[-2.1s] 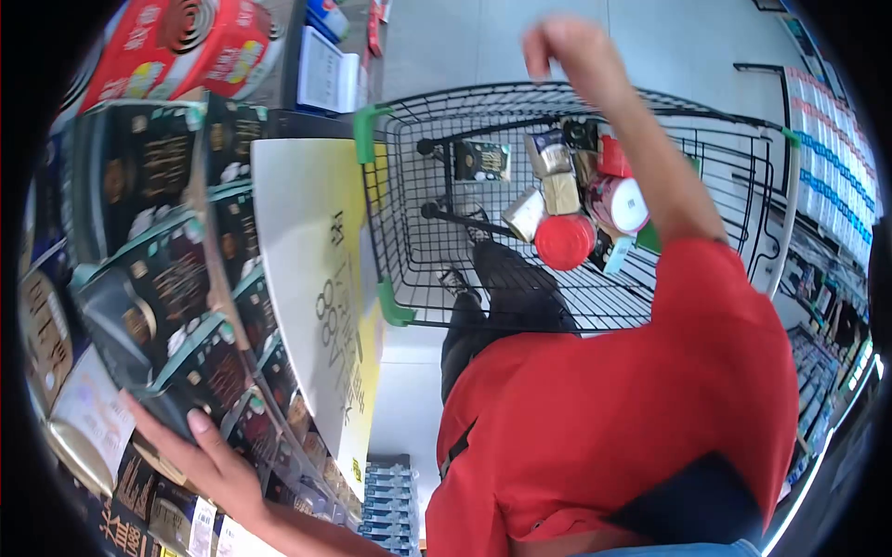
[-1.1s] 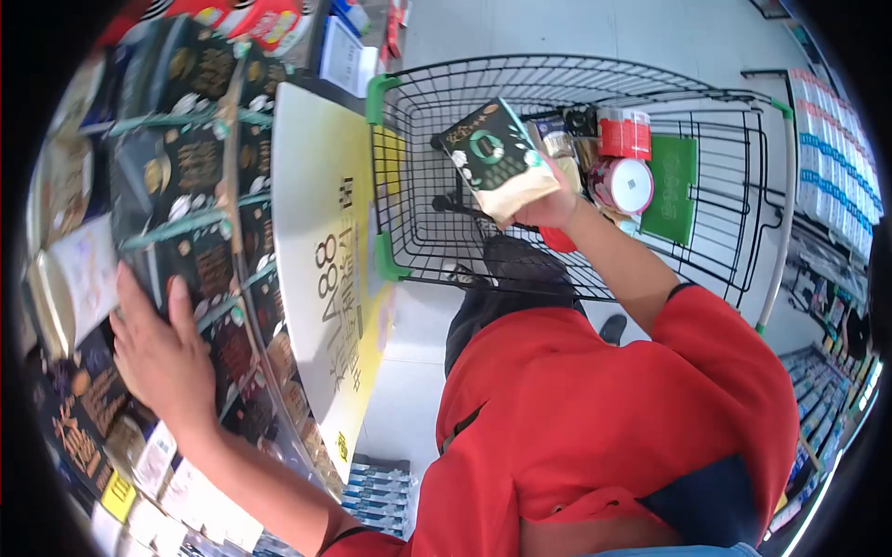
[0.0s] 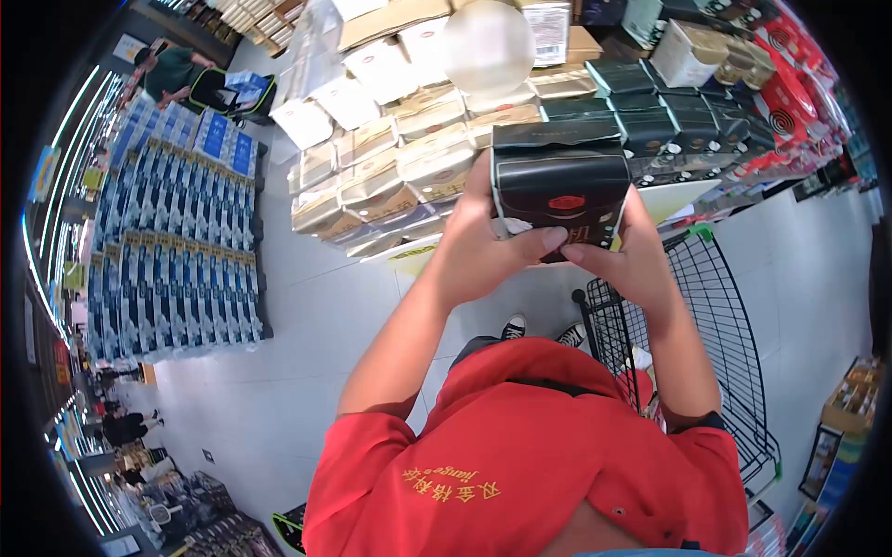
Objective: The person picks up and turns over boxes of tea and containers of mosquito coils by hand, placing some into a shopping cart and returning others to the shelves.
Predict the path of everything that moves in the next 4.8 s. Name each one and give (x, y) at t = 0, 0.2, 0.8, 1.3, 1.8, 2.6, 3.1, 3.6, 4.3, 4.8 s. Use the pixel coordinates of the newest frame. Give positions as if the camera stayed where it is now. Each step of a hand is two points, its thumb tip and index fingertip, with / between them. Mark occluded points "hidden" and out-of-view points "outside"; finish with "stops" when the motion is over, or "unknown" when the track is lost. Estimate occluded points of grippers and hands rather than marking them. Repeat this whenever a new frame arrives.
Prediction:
dark green soft pack: (560, 188) (432, 177) (299, 140) (311, 141) stops
left hand: (561, 239)/(531, 152) (441, 237)/(396, 158) (289, 167)/(266, 117) (295, 170)/(276, 142) (599, 273)/(618, 262) (651, 342)/(657, 331) unknown
right hand: (564, 252)/(580, 173) (465, 242)/(469, 159) (322, 181)/(332, 121) (733, 247)/(712, 222) (791, 415)/(787, 384) (810, 465)/(814, 441) unknown

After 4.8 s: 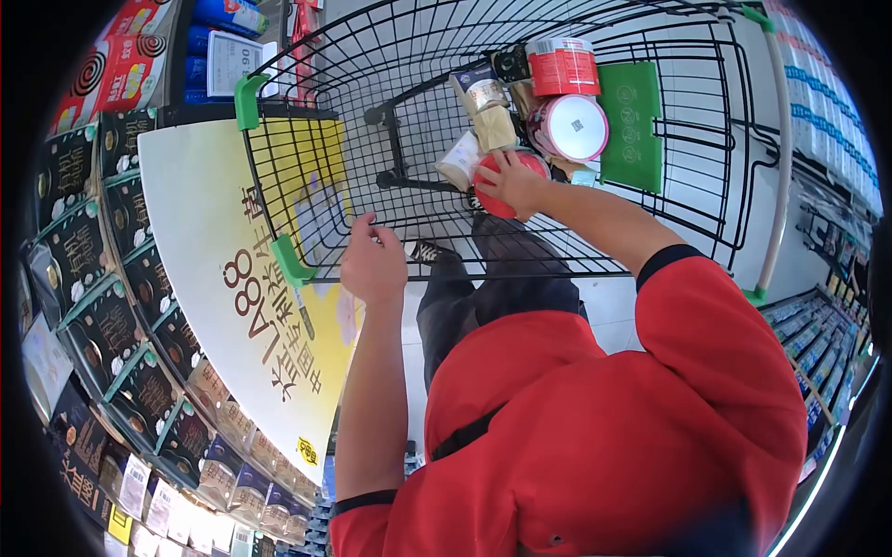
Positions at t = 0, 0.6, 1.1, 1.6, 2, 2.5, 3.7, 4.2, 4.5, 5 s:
red mosquito coil tub: (510, 184) (474, 202) (445, 353) (396, 424) (378, 443) (430, 463) (308, 427) (296, 415) (288, 437) (226, 454)
left hand: (376, 229)/(370, 216) (382, 223)/(366, 208) (408, 430)/(404, 339) (393, 516)/(367, 431) (388, 532)/(271, 433) (432, 511)/(348, 546) (250, 532)/(226, 419) (200, 429)/(265, 379) (201, 458)/(255, 402) (198, 553)/(137, 441)
right hand: (524, 215)/(482, 185) (552, 234)/(498, 111) (610, 360)/(463, 311) (526, 379)/(390, 368) (473, 488)/(372, 342) (519, 332)/(392, 398) (377, 413)/(311, 364) (264, 463)/(272, 366) (273, 502)/(269, 391) (231, 458)/(200, 397)

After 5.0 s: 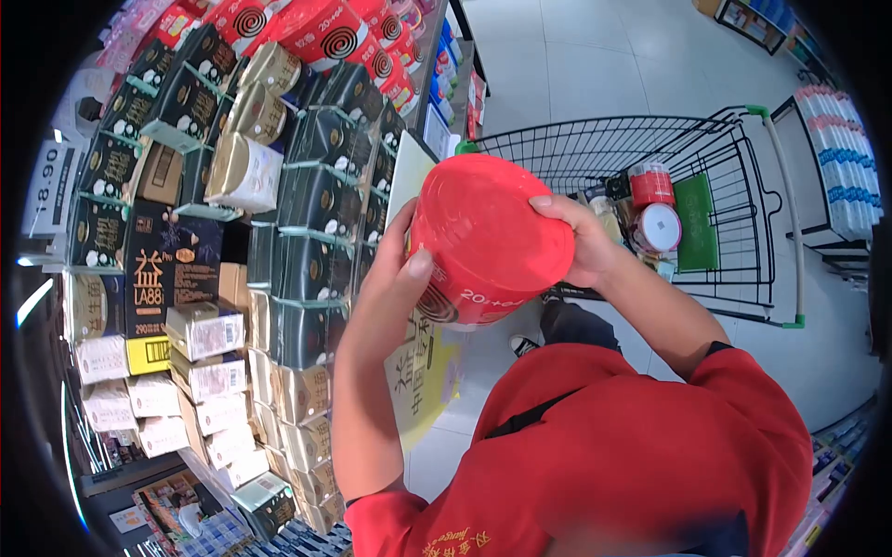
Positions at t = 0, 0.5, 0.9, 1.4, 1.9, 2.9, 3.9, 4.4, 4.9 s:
red mosquito coil tub: (486, 240) outside outside (359, 7) hidden hidden hidden hidden hidden
pink mosquito coil tub: (656, 228) (656, 228) (656, 228) (656, 228) (656, 228) (656, 228) (633, 240) (573, 252) (492, 304)
left hand: (427, 257)/(413, 208) (307, 227)/(292, 211) (314, 239)/(299, 222) (313, 235)/(301, 218) (327, 230)/(309, 211) (521, 258)/(509, 253) (527, 266)/(515, 258) (532, 275)/(519, 241) (413, 336)/(460, 288)
right hand: (540, 195)/(498, 203) outside outside outside (568, 243)/(571, 245) (578, 302)/(579, 290) (636, 237)/(653, 204) (629, 250)/(576, 183) (514, 235)/(486, 235)

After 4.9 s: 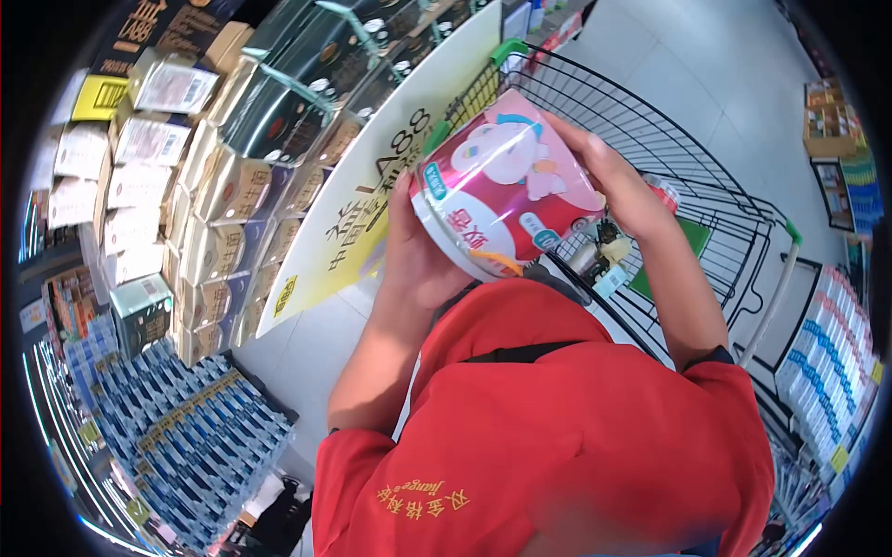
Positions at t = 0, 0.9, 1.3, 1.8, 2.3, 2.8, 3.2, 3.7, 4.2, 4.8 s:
pink mosquito coil tub: (505, 188) (192, 261) (165, 309) (141, 316) (119, 247) (119, 270) (118, 302) (117, 302) (110, 303) (112, 312)
left hand: (399, 169)/(477, 153) (218, 281)/(245, 197) (189, 277)/(204, 207) (157, 313)/(165, 247) (154, 343)/(126, 337) (144, 318)/(106, 315) (159, 318)/(109, 309) (160, 313)/(109, 304) (144, 330)/(106, 308) (124, 320)/(99, 287)
right hand: (588, 133)/(538, 122) (302, 142)/(316, 116) (233, 240)/(246, 125) (177, 217)/(203, 124) (124, 221)/(130, 127) (145, 250)/(121, 164) (142, 284)/(115, 201) (141, 277)/(111, 206) (145, 288)/(113, 213) (136, 286)/(104, 210)

